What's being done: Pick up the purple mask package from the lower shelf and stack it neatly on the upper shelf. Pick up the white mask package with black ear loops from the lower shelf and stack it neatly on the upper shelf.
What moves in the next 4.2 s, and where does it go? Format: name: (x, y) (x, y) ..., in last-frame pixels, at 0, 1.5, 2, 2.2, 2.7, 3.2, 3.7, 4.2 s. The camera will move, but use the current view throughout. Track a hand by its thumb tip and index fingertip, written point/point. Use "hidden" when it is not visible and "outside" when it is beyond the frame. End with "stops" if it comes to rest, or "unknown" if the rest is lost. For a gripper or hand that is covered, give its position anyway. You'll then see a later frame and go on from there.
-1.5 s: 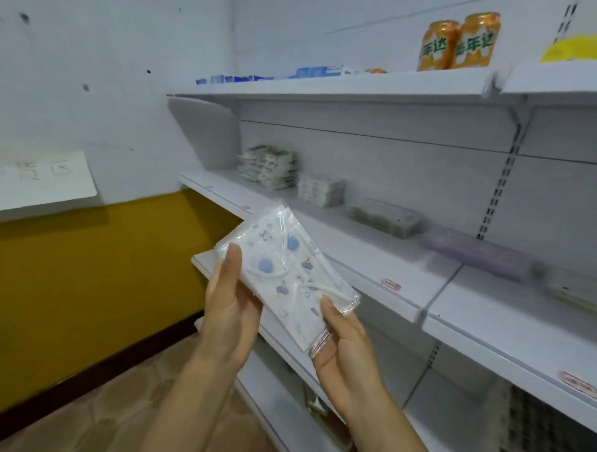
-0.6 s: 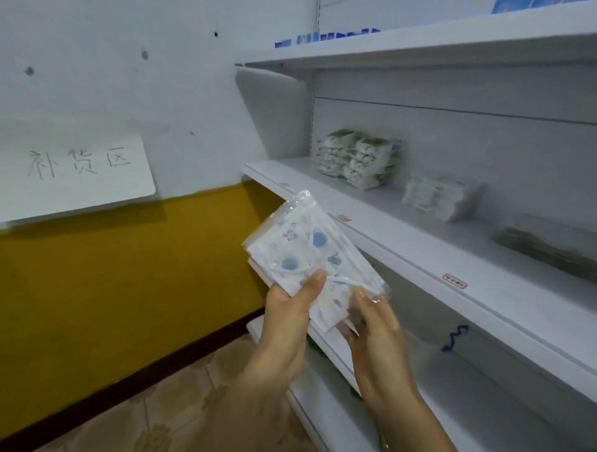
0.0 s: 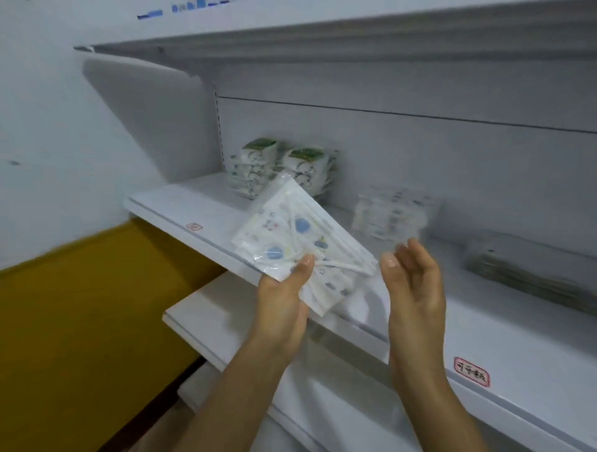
blue-patterned mask packs: (303, 244) (400, 194) (394, 191) (394, 189) (390, 190) (390, 192) (390, 192) hidden
left hand: (316, 256)/(308, 231) (377, 180)/(369, 187) (355, 167)/(388, 195) (358, 167)/(388, 195) (357, 171)/(373, 197) (363, 157)/(353, 164) (583, 336)/outside unknown
right hand: (388, 255)/(405, 236) (431, 189)/(430, 203) (446, 191)/(415, 211) (448, 187)/(410, 204) (445, 184)/(414, 210) (463, 193)/(449, 217) (567, 254)/outside unknown

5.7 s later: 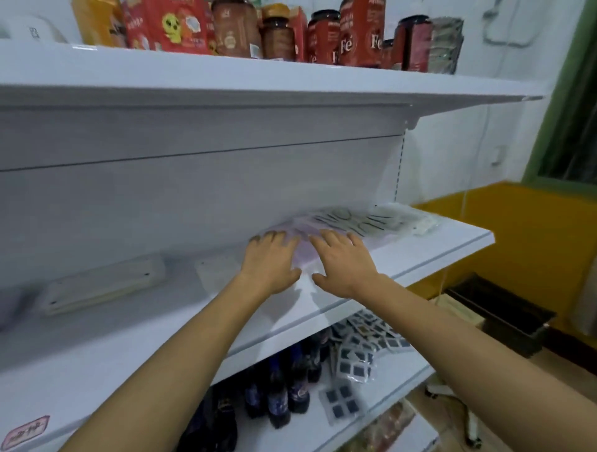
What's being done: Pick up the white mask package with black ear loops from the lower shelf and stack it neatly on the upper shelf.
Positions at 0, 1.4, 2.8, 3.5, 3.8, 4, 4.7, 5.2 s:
grey-white mask packs with black ear loops: (353, 222) (364, 223) (356, 221) (358, 225) (352, 225) (354, 228) (349, 223) (346, 192)
left hand: (300, 265)/(297, 229) (343, 215)/(338, 218) (364, 210)/(356, 217) (356, 223)/(351, 215) (354, 239)/(349, 218) (352, 235)/(347, 217) (337, 203)/(340, 202) (342, 178)/(335, 183)
right hand: (311, 271)/(311, 232) (390, 207)/(393, 202) (356, 205)/(357, 208) (362, 206)/(362, 209) (356, 206)/(353, 212) (359, 217)/(355, 217) (351, 208)/(347, 214) (362, 185)/(354, 178)

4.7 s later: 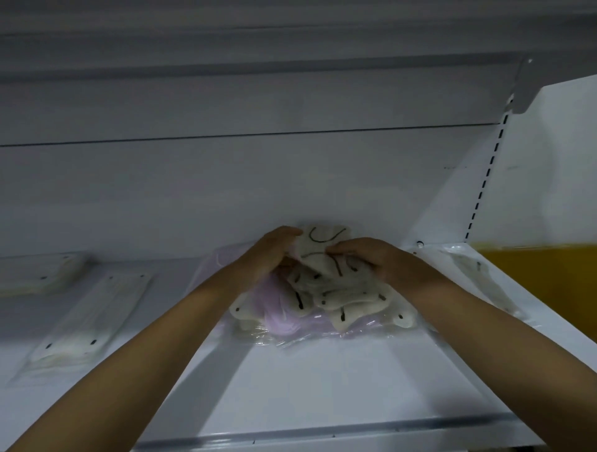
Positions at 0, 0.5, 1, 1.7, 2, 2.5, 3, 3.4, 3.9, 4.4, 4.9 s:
grey-white mask packs with black ear loops: (331, 268) (324, 219) (354, 205) (374, 223) (379, 230) (376, 219) (370, 208) (377, 214) (378, 241) (340, 232) (396, 343)
left hand: (296, 238)/(308, 235) (292, 200)/(297, 205) (348, 216)/(336, 182) (387, 220)/(367, 194) (388, 237)/(371, 207) (310, 191)/(327, 200) (338, 172)/(352, 182) (356, 187)/(347, 174) (387, 250)/(364, 228) (358, 229)/(339, 221) (357, 363)/(309, 286)
right hand: (326, 250)/(323, 256) (337, 217)/(336, 200) (360, 201)/(389, 166) (382, 202)/(391, 195) (376, 224)/(386, 216) (407, 205)/(403, 202) (383, 182)/(384, 187) (429, 163)/(380, 190) (413, 198)/(390, 208) (386, 263)/(385, 250) (447, 348)/(441, 291)

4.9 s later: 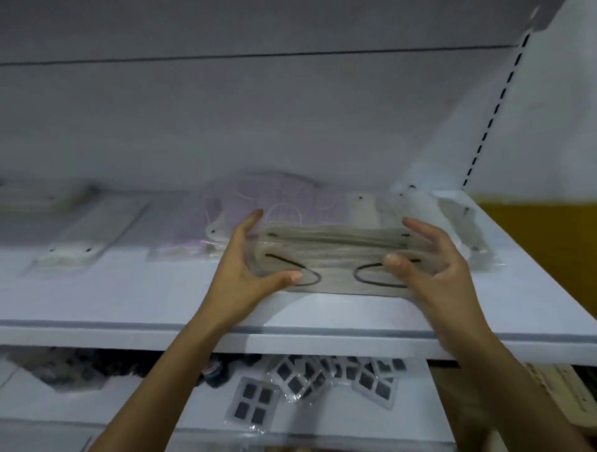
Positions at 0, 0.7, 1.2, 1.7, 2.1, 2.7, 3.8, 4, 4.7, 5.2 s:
grey-white mask packs with black ear loops: (340, 261) (309, 261) outside hidden outside outside outside outside outside outside
left hand: (302, 275)/(269, 208) (252, 265)/(201, 226) outside unknown
right hand: (382, 264)/(395, 218) (343, 288)/(356, 257) outside unknown

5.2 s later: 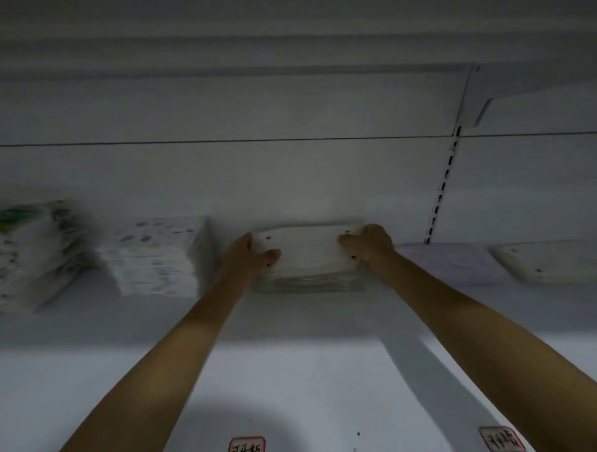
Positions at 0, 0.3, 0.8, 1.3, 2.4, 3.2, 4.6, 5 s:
left hand: (288, 244)/(257, 240) (269, 248)/(266, 252) (301, 285)/(296, 255) (298, 244)/(299, 241) (301, 287)/(302, 250) (401, 321)/(396, 274) outside outside
right hand: (339, 234)/(353, 240) (337, 239)/(345, 253) (323, 289)/(334, 251) (328, 249)/(327, 246) (338, 298)/(339, 256) (462, 332)/(482, 274) outside outside

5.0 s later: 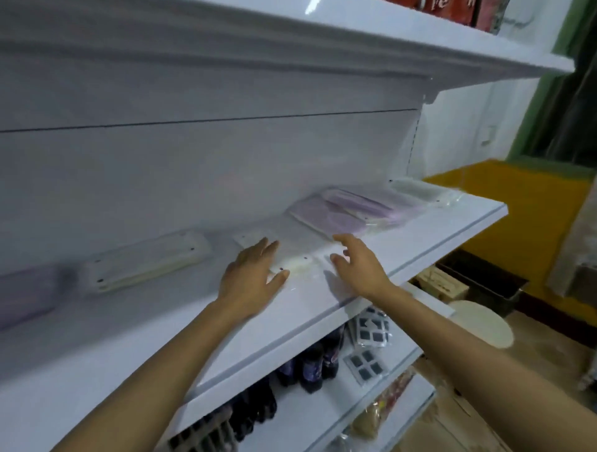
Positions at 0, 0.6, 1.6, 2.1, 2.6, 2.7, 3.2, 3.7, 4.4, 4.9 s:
cream-white mask packs with black dots: (283, 250) (277, 246) (236, 222) (254, 235) (242, 247) (231, 254) (242, 261) (224, 255) (217, 247) hidden
left hand: (286, 270)/(275, 240) (284, 270)/(267, 249) (240, 239)/(234, 232) (227, 224)/(214, 228) (242, 238)/(226, 235) (229, 246)/(210, 242) (216, 244)/(205, 238) (189, 231)/(193, 231) (181, 258)/(182, 249) unknown
right hand: (332, 254)/(334, 237) (271, 237)/(276, 242) (265, 249)/(269, 236) (278, 225)/(291, 228) (299, 205)/(301, 207) (307, 190)/(307, 186) (233, 220)/(235, 209) (185, 216)/(179, 195) (253, 223)/(246, 223) unknown

